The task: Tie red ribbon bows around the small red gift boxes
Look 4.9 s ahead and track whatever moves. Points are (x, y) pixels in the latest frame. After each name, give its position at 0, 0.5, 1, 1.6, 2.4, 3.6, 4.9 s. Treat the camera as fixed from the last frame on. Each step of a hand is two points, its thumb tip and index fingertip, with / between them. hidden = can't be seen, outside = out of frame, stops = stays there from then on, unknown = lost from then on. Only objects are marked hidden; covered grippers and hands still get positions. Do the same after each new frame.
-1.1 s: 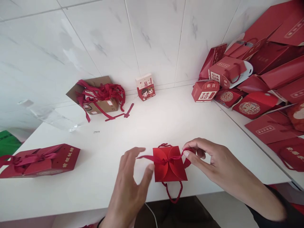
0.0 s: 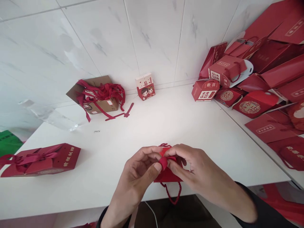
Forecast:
small red gift box with petal flaps: (168, 168) (169, 166) (172, 168) (171, 168) (175, 177) (171, 173) (174, 174)
red satin ribbon: (164, 161) (168, 154) (169, 155) (167, 153) hidden (162, 155) (167, 156)
left hand: (161, 160)/(164, 152) (156, 151)/(156, 159) (165, 150)/(165, 153) (167, 156)/(170, 162) (179, 159)/(179, 171) (165, 149)/(174, 159) (169, 151)/(173, 171)
right hand: (170, 159)/(163, 162) (182, 149)/(176, 152) (180, 154)/(176, 154) (175, 152)/(172, 155) (170, 159)/(162, 162) (174, 155)/(169, 142) (176, 155)/(170, 155)

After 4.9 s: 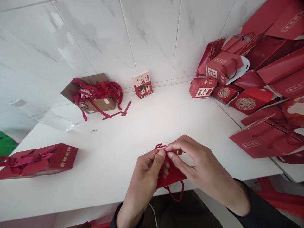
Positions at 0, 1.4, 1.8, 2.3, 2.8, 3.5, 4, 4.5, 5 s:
small red gift box with petal flaps: (171, 172) (170, 168) (170, 167) (168, 166) stops
red satin ribbon: (164, 154) (165, 162) (166, 163) (167, 166) (168, 164) (168, 161) (167, 160) (167, 157) (168, 161)
left hand: (166, 148)/(170, 168) (156, 163)/(163, 153) (155, 163)/(163, 163) (154, 178)/(158, 177) (155, 176)/(154, 176) (154, 156)/(149, 149) (159, 169)/(162, 163) (164, 167)/(172, 164) (163, 177)/(164, 171)
right hand: (173, 153)/(167, 153) (174, 164)/(163, 152) (168, 155)/(166, 161) (178, 151)/(178, 159) (176, 148)/(178, 156) (173, 156)/(172, 150) (172, 148)/(168, 148) (168, 146)/(165, 147) (163, 149)/(161, 150)

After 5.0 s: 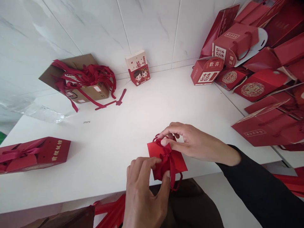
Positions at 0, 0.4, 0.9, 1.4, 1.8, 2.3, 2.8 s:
red satin ribbon: (167, 154) (167, 152) (165, 152) (165, 144) (166, 145) stops
left hand: (161, 170)/(162, 164) (157, 169)/(163, 170) (155, 173)/(160, 172) (163, 150)/(163, 146) (162, 151)/(164, 144) (162, 154)/(164, 151) (158, 142)/(161, 146)
right hand: (162, 141)/(160, 143) (167, 137)/(168, 142) (167, 135)/(168, 140) (166, 137)/(161, 136) (168, 135)/(165, 137) (168, 138)/(167, 134) (170, 138)/(163, 134)

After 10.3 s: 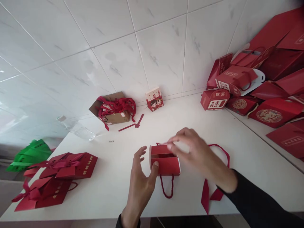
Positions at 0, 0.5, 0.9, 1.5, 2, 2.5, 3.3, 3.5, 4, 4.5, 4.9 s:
small red gift box with rounded white-lined flaps: (165, 160) (169, 161) (172, 168) (167, 173) stops
red satin ribbon: (216, 174) (212, 167) (200, 164) (207, 161) (208, 162) (209, 163) (206, 169) (206, 169) (207, 169) (206, 168) (199, 162)
left hand: (152, 160)/(145, 148) (160, 166)/(159, 148) (164, 167)/(166, 153) (167, 170)/(174, 165) (169, 168)/(174, 165) (171, 168)/(175, 166) (171, 168)/(175, 167) (171, 168)/(175, 168) (170, 167)/(174, 168) (172, 167)/(176, 169) (167, 166)/(169, 172)
right hand: (173, 140)/(170, 139) (202, 183)/(203, 191) (192, 154)/(187, 156) (183, 164)/(186, 177) (186, 168)/(193, 180) (187, 167)/(192, 179) (188, 171)/(194, 181) (189, 171)/(196, 184) (189, 173)/(196, 184) (187, 171)/(191, 181) (181, 162)/(175, 157)

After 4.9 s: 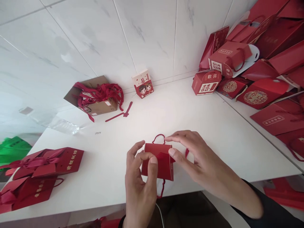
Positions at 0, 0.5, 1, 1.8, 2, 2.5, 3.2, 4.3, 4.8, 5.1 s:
small red gift box with rounded white-lined flaps: (158, 161) (157, 163) (155, 164) (156, 166) (157, 166) (159, 166) (165, 165) stops
red satin ribbon: (187, 152) (189, 142) (184, 144) (166, 164) (166, 165) (165, 165) (164, 163) (168, 163) (166, 163) (169, 163)
left hand: (153, 156)/(157, 161) (142, 160)/(138, 154) (140, 161)/(137, 156) (137, 163)/(139, 170) (139, 163)/(140, 169) (136, 163)/(137, 168) (136, 178)/(140, 178) (157, 169)/(155, 159) (152, 168)/(156, 168) (154, 166)/(159, 166)
right hand: (169, 151)/(163, 145) (153, 153)/(154, 158) (149, 155)/(150, 159) (154, 162)/(151, 155) (154, 162)/(154, 163) (156, 167)/(156, 161) (188, 163)/(185, 155) (183, 152)/(186, 164) (186, 155)/(188, 141) (184, 157)/(183, 147)

